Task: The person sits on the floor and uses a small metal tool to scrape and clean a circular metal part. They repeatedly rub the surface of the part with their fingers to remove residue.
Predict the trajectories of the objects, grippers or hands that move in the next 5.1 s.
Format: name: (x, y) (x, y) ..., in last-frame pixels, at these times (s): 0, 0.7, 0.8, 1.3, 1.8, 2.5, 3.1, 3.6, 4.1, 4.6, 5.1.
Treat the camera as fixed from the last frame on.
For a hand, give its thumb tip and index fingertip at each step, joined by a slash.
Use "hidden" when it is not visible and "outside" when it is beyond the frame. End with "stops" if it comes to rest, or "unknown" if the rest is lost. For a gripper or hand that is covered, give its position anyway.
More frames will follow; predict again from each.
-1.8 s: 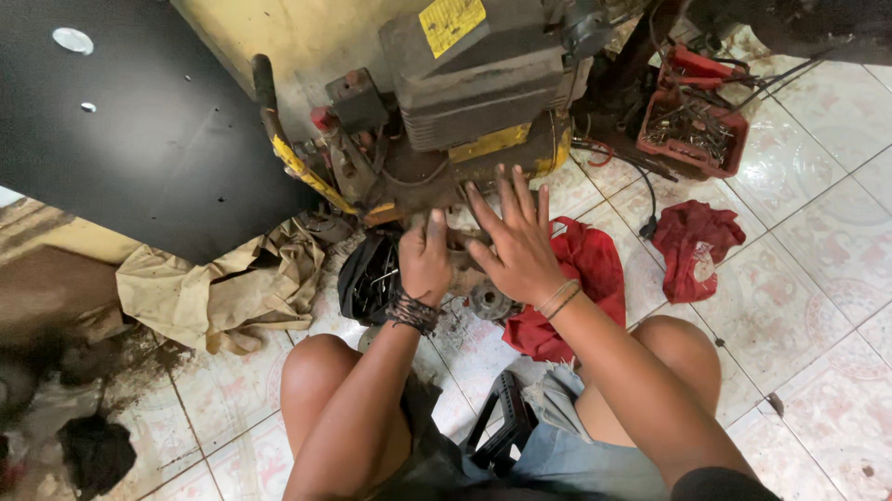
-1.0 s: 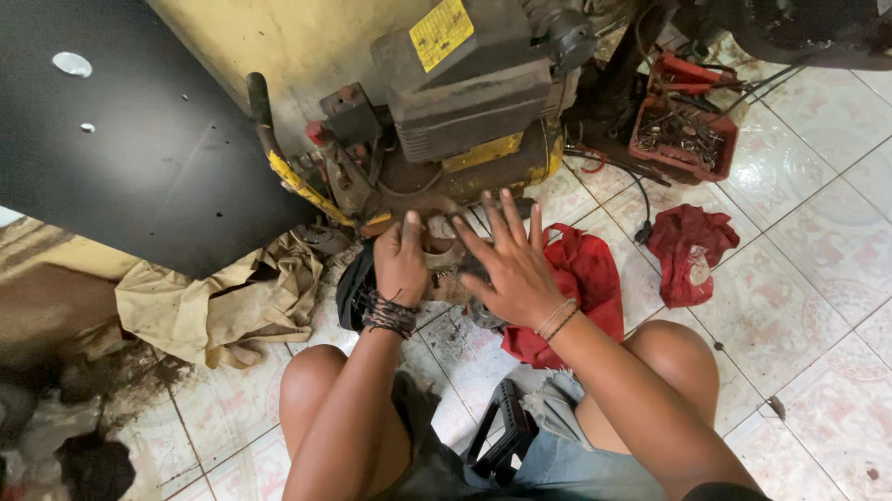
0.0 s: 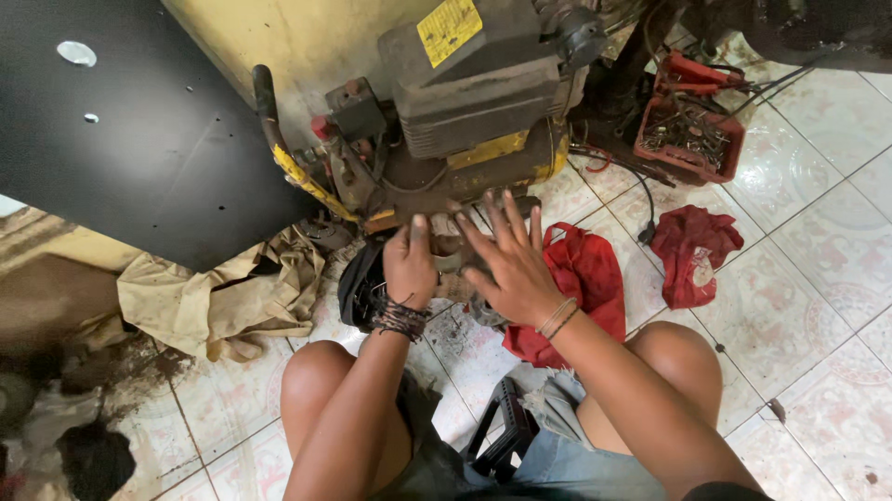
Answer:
circular metal ring part: (446, 237) (453, 246) (458, 252) (440, 236) (451, 247) (447, 243) (461, 253) (444, 233) (451, 247) (443, 236) (449, 242)
left hand: (420, 216)/(435, 255) (428, 218)/(441, 258) (436, 221)/(445, 255) (410, 215)/(425, 253) (431, 222)/(439, 256) (423, 219)/(434, 254) (437, 225)/(455, 258) (421, 218)/(439, 251) (428, 219)/(448, 253) (418, 215)/(439, 251) (421, 216)/(439, 253)
right hand: (461, 271)/(457, 218) (464, 261)/(458, 211) (465, 252)/(457, 204) (468, 269)/(457, 222) (467, 257)/(455, 212) (470, 263)/(455, 216) (468, 250)/(461, 201) (461, 270)/(463, 214) (461, 253)/(463, 199) (458, 263)/(455, 210) (459, 259)/(452, 204)

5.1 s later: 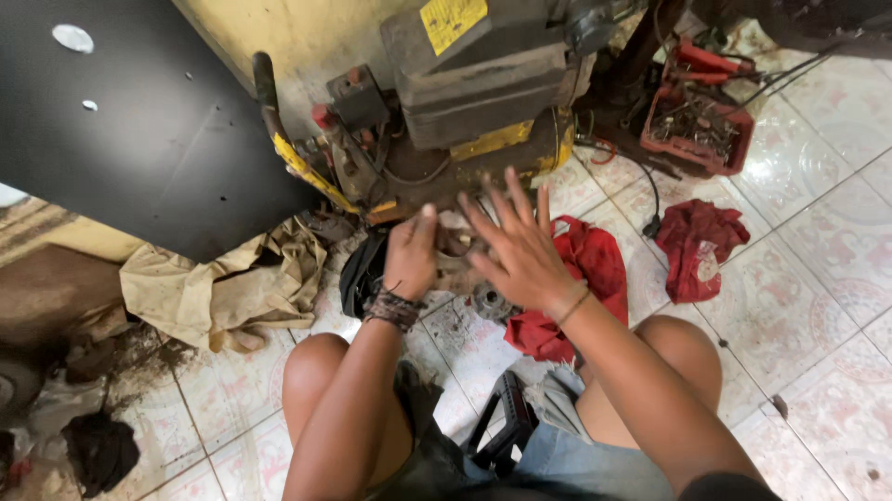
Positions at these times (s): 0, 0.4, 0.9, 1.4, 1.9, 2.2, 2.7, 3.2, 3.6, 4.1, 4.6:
circular metal ring part: (453, 235) (444, 232) (462, 246) (453, 232) (466, 243) (466, 247) (450, 233) (461, 240) (434, 221) (449, 223) (438, 220)
left hand: (426, 208)/(444, 246) (418, 207)/(430, 244) (448, 217)/(449, 247) (434, 207)/(451, 250) (445, 215)/(457, 251) (450, 221)/(463, 257) (431, 212)/(442, 244) (439, 212)/(455, 246) (401, 217)/(435, 235) (429, 227)/(451, 242) (403, 224)/(435, 239)
right hand: (463, 252)/(458, 196) (470, 269)/(460, 216) (469, 251)/(459, 199) (472, 258)/(467, 205) (468, 244)/(476, 191) (466, 246)/(477, 191) (461, 268)/(467, 209) (462, 242)/(476, 188) (448, 270)/(464, 206) (463, 246)/(482, 192) (453, 278)/(464, 217)

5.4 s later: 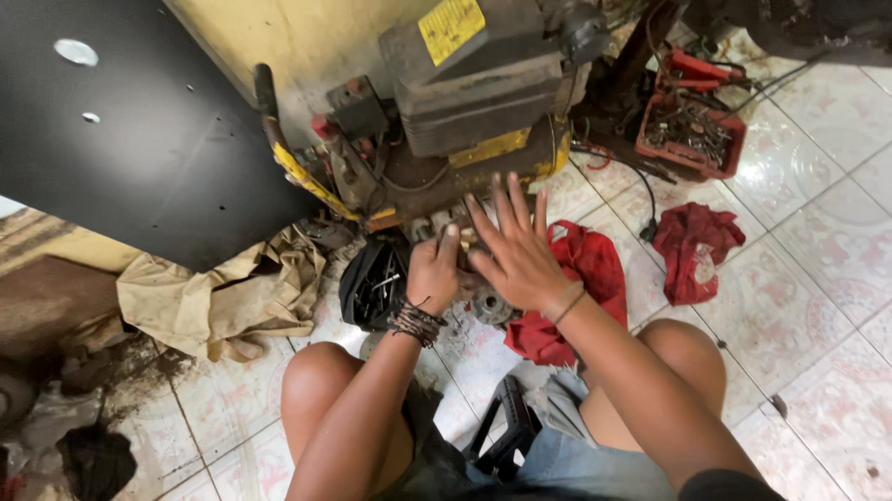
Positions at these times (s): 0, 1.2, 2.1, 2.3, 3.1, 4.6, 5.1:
circular metal ring part: (466, 253) (447, 239) (445, 239) (465, 260) (446, 240) (460, 256) (439, 236)
left hand: (449, 227)/(463, 265) (427, 214)/(438, 249) (420, 213)/(432, 247) (457, 228)/(461, 263) (423, 209)/(435, 245) (461, 229)/(470, 275) (408, 208)/(424, 244)
right hand: (467, 252)/(465, 199) (466, 278)/(458, 217) (469, 275)/(458, 217) (462, 267)/(456, 209) (468, 272)/(459, 215) (459, 269)/(455, 213) (468, 277)/(457, 221)

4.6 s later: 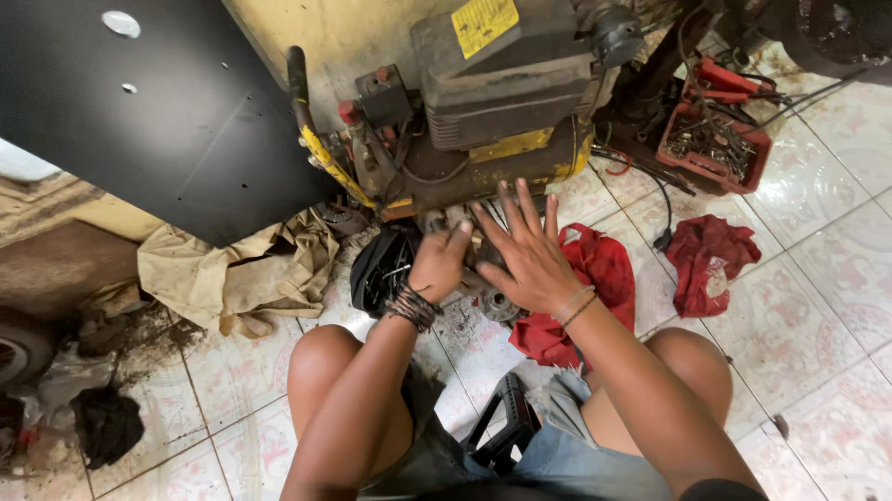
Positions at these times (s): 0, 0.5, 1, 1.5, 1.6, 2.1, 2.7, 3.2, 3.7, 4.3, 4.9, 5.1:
circular metal ring part: (475, 252) (455, 230) (477, 251) (452, 224) (446, 218) (476, 244) (470, 232) (454, 219) (478, 243) (478, 251) (465, 242) (468, 245)
left hand: (478, 224)/(484, 271) (427, 201)/(440, 238) (477, 224)/(470, 262) (428, 200)/(442, 236) (412, 196)/(432, 230) (472, 221)/(477, 258) (445, 216)/(461, 246) (413, 211)/(446, 232) (456, 218)/(476, 254) (472, 224)/(471, 260) (448, 210)/(449, 255) (462, 215)/(453, 257)
right hand: (473, 264)/(473, 208) (482, 273)/(475, 217) (477, 258)/(469, 205) (481, 271)/(474, 220) (481, 269)/(479, 213) (485, 243)/(491, 190) (479, 246)/(488, 193) (471, 265)/(476, 208) (482, 241)/(489, 186) (478, 254)/(482, 196) (475, 269)/(472, 213) (471, 263)/(469, 208)

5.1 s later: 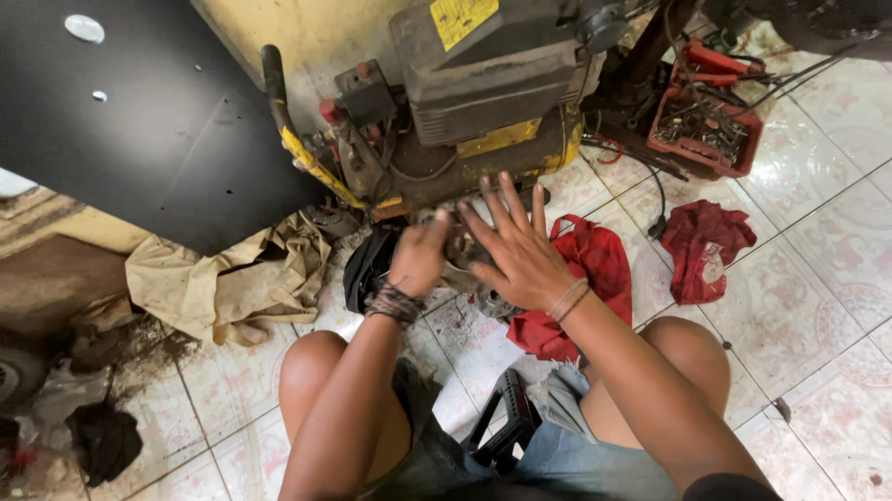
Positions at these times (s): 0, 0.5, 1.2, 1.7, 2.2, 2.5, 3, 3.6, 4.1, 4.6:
circular metal ring part: (460, 245) (468, 248) (470, 254) (443, 230) (465, 244) (464, 248) (448, 232) (462, 243) (455, 238) (463, 247)
left hand: (452, 215)/(444, 258) (461, 222)/(460, 261) (463, 224)/(464, 266) (416, 202)/(429, 241) (459, 216)/(462, 256) (454, 214)/(456, 260) (417, 201)/(429, 241) (445, 209)/(446, 247) (446, 203)/(447, 245) (454, 219)/(456, 262)

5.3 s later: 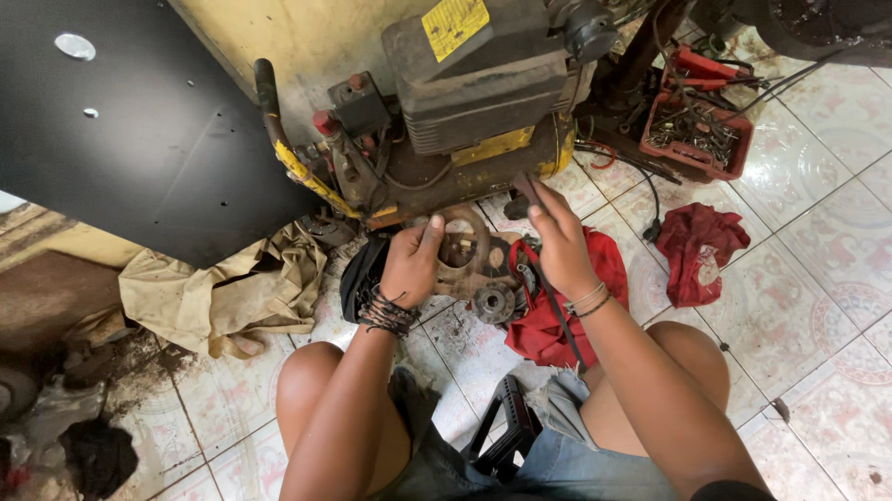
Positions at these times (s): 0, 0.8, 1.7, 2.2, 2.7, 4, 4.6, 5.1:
circular metal ring part: (457, 244) (466, 238) (443, 242) (438, 245) (440, 247) (468, 228) (463, 232) (445, 226)
small dark flat scraping piece: (525, 191) (516, 221) (483, 248) (471, 242) (483, 240) (511, 221) (491, 215) (475, 233)
left hand: (433, 219)/(441, 259) (428, 216)/(457, 222) (390, 221)/(420, 237) (392, 223)/(418, 249) (392, 221)/(418, 247) (427, 216)/(460, 226) (436, 224)/(458, 253) (410, 230)/(443, 248)
right hand: (531, 209)/(523, 182) (506, 234)/(515, 194) (467, 287)/(471, 232) (461, 289)/(458, 222) (490, 281)/(473, 207) (493, 247)/(514, 196) (475, 246)/(489, 193) (460, 274)/(471, 219)

